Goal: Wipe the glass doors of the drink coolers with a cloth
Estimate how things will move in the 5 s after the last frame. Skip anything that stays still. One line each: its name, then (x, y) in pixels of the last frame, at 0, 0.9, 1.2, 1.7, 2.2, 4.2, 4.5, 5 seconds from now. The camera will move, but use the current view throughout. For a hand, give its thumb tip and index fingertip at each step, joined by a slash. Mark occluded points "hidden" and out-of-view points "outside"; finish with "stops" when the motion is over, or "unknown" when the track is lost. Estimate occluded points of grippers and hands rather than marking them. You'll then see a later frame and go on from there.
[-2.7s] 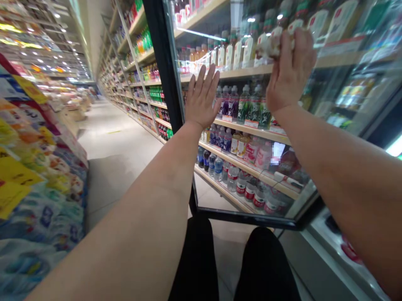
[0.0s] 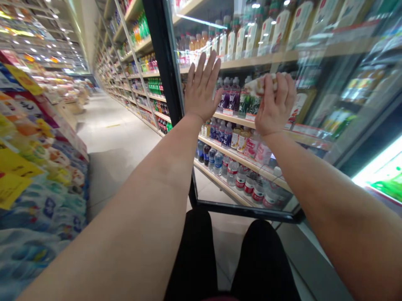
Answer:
crumpled off-white cloth: (259, 85) (245, 138) (242, 143) (260, 111) (274, 109) outside outside outside
left hand: (220, 93)/(219, 60) (216, 133)/(212, 114) (215, 138)/(211, 123) (214, 138)/(210, 123) (215, 137)/(211, 120) (268, 10)/outside (267, 13)/outside (265, 9)/outside
right hand: (260, 101)/(259, 81) (250, 143)/(238, 132) (247, 148)/(234, 140) (263, 118)/(250, 110) (273, 119)/(260, 115) outside outside outside

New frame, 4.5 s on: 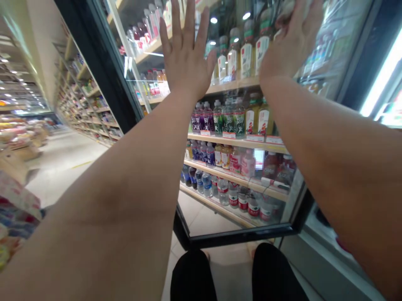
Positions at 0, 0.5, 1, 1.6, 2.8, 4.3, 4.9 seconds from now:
crumpled off-white cloth: (285, 17) (274, 25) (274, 31) (259, 47) (264, 52) (270, 52) (264, 22)
left hand: (214, 56)/(207, 6) (212, 54)/(209, 2) (207, 51)/(208, 3) (201, 49)/(208, 2) (201, 52)/(206, 6) (200, 55)/(207, 7) (208, 49)/(209, 4)
right hand: (285, 33)/outside (264, 44)/(272, 17) (270, 40)/(270, 23) (258, 56)/(255, 33) (261, 66)/(261, 38) (264, 67)/(262, 43) (260, 31)/(265, 2)

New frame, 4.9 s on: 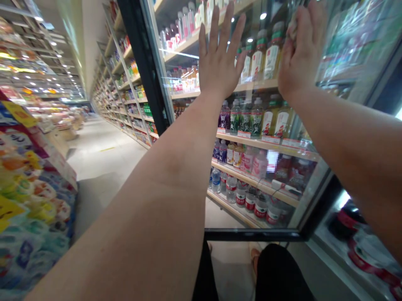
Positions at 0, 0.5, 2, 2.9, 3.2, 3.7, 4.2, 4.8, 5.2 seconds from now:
crumpled off-white cloth: (293, 28) (285, 50) (261, 76) (270, 76) (258, 85) (273, 67) (261, 54) (260, 91) (259, 75)
left hand: (237, 53)/(244, 14) (237, 50)/(244, 16) (236, 51)/(243, 19) (234, 55)/(241, 23) (236, 73)/(243, 44) (228, 94)/(232, 66) (227, 95)/(229, 68) stops
right hand: (288, 37)/(297, 10) (281, 61)/(284, 37) (261, 87)/(255, 63) (268, 89)/(265, 64) (258, 97)/(249, 76) (272, 78)/(270, 54) (261, 70)/(256, 49) (255, 102)/(254, 76) (258, 87)/(258, 59)

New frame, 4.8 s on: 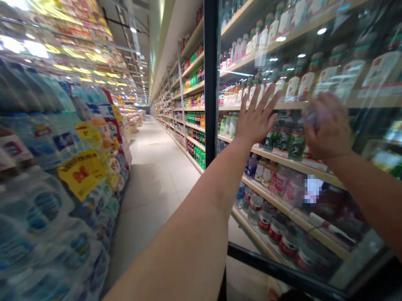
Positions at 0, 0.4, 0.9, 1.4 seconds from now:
crumpled off-white cloth: (312, 114) (311, 99) (336, 94) (299, 103)
right hand: (303, 123)/(306, 100) (309, 110)/(313, 84) (326, 103)/(340, 76) (299, 111)/(296, 91)

